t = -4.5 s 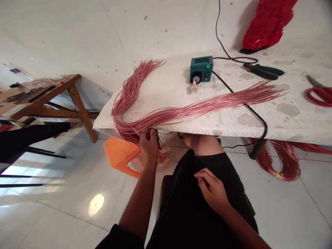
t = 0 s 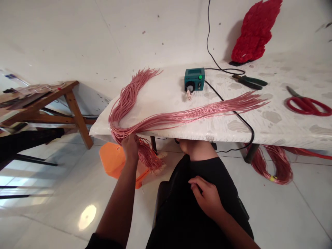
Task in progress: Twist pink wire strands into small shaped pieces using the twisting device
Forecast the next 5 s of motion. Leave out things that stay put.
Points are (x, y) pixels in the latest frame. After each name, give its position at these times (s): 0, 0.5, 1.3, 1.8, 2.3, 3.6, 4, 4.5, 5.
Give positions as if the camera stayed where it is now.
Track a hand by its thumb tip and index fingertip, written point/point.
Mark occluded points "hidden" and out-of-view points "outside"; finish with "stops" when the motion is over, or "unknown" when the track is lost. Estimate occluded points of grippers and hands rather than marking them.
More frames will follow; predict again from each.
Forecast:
left hand: (136, 133)/(132, 141) (137, 131)/(136, 139) (153, 150)/(152, 146) (160, 137)/(161, 131) (169, 127)/(164, 114) (207, 111)/(206, 106) (211, 111)/(210, 105) (214, 107)/(212, 104) (211, 97)/(211, 94)

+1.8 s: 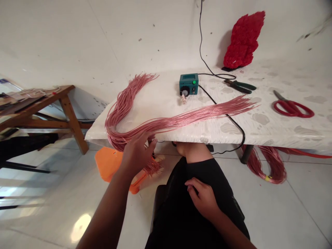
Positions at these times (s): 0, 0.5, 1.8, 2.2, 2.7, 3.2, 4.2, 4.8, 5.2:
left hand: (156, 140)/(157, 135) (165, 130)/(160, 118) (201, 115)/(201, 109) (205, 114)/(204, 108) (207, 110)/(206, 107) (204, 101)/(204, 99) (187, 87)/(190, 102) (198, 93)/(197, 106) (206, 98)/(202, 107)

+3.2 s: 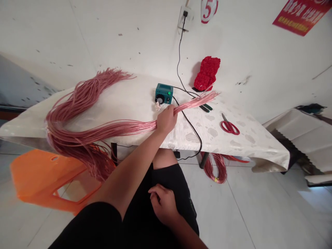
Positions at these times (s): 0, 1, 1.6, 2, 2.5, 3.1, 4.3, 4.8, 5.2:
left hand: (176, 112)/(176, 111) (162, 98)/(163, 111) (171, 105)/(169, 116) (177, 110)/(173, 118) (178, 120)/(173, 120) (169, 103)/(167, 112) (147, 94)/(148, 107) (142, 93)/(148, 106) (140, 93)/(148, 106)

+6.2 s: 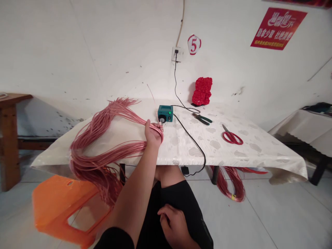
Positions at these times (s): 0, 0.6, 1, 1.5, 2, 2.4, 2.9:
left hand: (148, 118)/(154, 127) (151, 118)/(156, 126) (152, 118)/(156, 126) (154, 116)/(160, 122) (157, 117)/(162, 121) (161, 117)/(163, 122) (166, 120)/(164, 122)

